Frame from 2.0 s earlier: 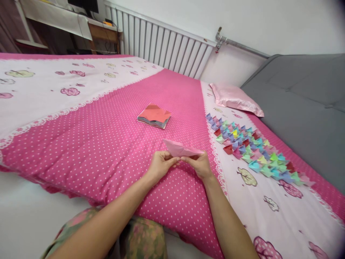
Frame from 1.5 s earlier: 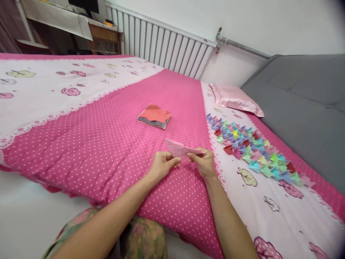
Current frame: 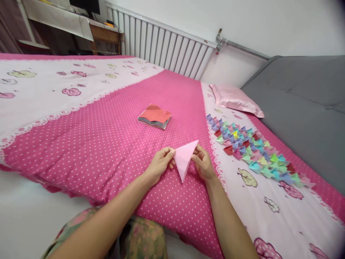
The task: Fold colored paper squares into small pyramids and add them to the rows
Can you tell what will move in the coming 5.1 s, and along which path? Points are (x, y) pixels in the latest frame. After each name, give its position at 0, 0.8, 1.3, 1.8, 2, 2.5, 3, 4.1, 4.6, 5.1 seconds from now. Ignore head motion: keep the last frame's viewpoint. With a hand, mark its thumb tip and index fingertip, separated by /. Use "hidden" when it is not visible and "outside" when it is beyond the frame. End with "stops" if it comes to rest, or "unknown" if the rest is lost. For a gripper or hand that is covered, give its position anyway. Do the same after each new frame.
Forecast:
pink origami paper: (184, 157) (185, 157) (187, 159) (182, 158) (181, 161) (179, 155) (178, 158) (173, 159) stops
left hand: (178, 151)/(176, 158) (179, 151)/(177, 159) (181, 154)/(179, 153) (184, 164)/(183, 149) (176, 161)/(182, 146) (174, 161)/(178, 144) (174, 158)/(175, 150) (170, 167)/(165, 161) (164, 159)/(170, 152) (166, 162)/(174, 159)
right hand: (191, 156)/(188, 146) (187, 157)/(185, 149) (180, 160)/(179, 150) (184, 158)/(179, 149) (185, 157)/(178, 150) (187, 160)/(180, 152) (177, 160)/(176, 149) (180, 164)/(181, 165) (183, 166)/(174, 157) (182, 166)/(175, 157)

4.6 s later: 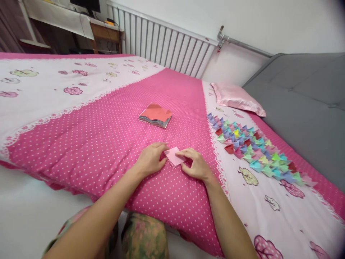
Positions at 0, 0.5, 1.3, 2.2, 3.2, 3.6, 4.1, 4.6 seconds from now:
left hand: (165, 157)/(171, 150) (167, 160)/(175, 158) (171, 154)/(171, 155) (173, 157)/(172, 158) (162, 152)/(165, 155) (163, 155)/(171, 148) (181, 154)/(179, 149) (179, 154)/(179, 152)
right hand: (184, 164)/(175, 155) (183, 164)/(176, 155) (179, 159)/(180, 158) (182, 159)/(174, 158) (185, 163)/(182, 152) (183, 155)/(177, 152) (183, 153)/(182, 145) (183, 155)/(183, 145)

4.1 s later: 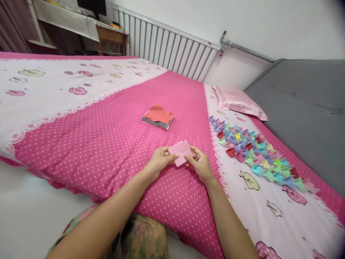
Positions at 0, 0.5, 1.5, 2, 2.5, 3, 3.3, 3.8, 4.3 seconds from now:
left hand: (183, 156)/(181, 151) (182, 156)/(181, 154) (178, 158)/(184, 152) (185, 158)/(183, 160) (184, 154)/(182, 159) (184, 161)/(182, 159) (184, 159)/(181, 157) (182, 159)/(178, 160) (183, 158)/(178, 162)
right hand: (185, 155)/(185, 147) (185, 157)/(185, 147) (193, 156)/(185, 155) (183, 160)/(186, 155) (188, 154)/(189, 146) (189, 153)/(187, 150) (185, 158)/(184, 152) (184, 158)/(183, 153) (185, 158)/(183, 155)

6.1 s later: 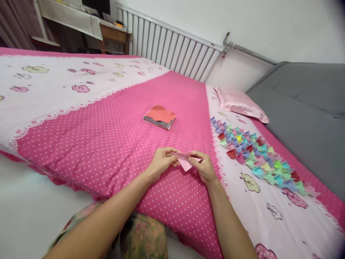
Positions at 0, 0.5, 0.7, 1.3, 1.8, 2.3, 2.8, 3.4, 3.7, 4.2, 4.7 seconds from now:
pink origami paper: (184, 161) (184, 164) (184, 162) (182, 157) (188, 158) (183, 152) (181, 155) (182, 158) (181, 159) (179, 159) (178, 161)
left hand: (180, 157)/(182, 155) (178, 158)/(183, 158) (183, 158)/(179, 154) (184, 159)/(186, 157) (183, 158)/(184, 158) (183, 153)/(181, 155) (183, 155)/(179, 159) (183, 151)/(185, 157) (182, 150)/(183, 158) (179, 151)/(180, 154) (179, 148)/(178, 155)
right hand: (187, 158)/(186, 155) (185, 161)/(186, 159) (184, 161)/(189, 157) (185, 159)/(186, 157) (183, 161)/(187, 154) (186, 158)/(191, 148) (187, 157)/(187, 155) (187, 158)/(186, 157) (186, 159)/(186, 158) (185, 160)/(184, 159) (184, 161)/(184, 160)

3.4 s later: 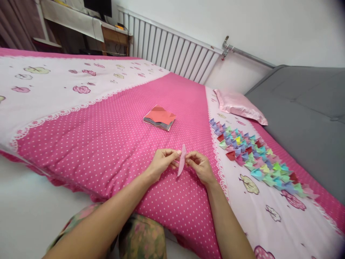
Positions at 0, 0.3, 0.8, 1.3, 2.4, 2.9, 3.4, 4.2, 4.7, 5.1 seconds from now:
left hand: (183, 152)/(185, 158) (182, 152)/(183, 159) (179, 152)/(180, 155) (179, 149)/(178, 157) (179, 164)/(184, 170) (177, 163)/(185, 148) (180, 162)/(184, 145) (178, 161)/(178, 160) (178, 166)/(178, 154) (178, 166)/(177, 155)
right hand: (186, 159)/(186, 158) (185, 161)/(185, 159) (185, 161)/(184, 160) (184, 162)/(183, 161) (183, 161)/(182, 159) (182, 160)/(182, 152) (187, 162)/(180, 155) (179, 160)/(180, 156) (182, 161)/(178, 155) (180, 157)/(178, 156)

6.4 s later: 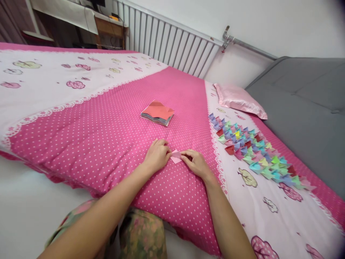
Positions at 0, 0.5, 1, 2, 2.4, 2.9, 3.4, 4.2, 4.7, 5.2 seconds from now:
pink origami paper: (176, 156) (176, 157) (176, 156) (176, 157) (176, 157) (178, 150) (179, 154) (182, 152) (179, 153) (180, 156)
left hand: (172, 153)/(171, 155) (173, 156)/(171, 154) (171, 151)/(169, 153) (172, 154)/(173, 153) (167, 153)/(172, 152) (172, 155)/(178, 150) (178, 155)/(180, 154) (182, 157)/(175, 154) (179, 154)/(180, 153) (180, 157)/(181, 158)
right hand: (182, 156)/(177, 155) (179, 157)/(174, 150) (178, 152)/(176, 157) (179, 156)/(175, 152) (186, 161)/(175, 152) (183, 151)/(178, 149) (183, 154)/(180, 150) (181, 156)/(190, 156) (182, 155)/(182, 152) (183, 157)/(183, 157)

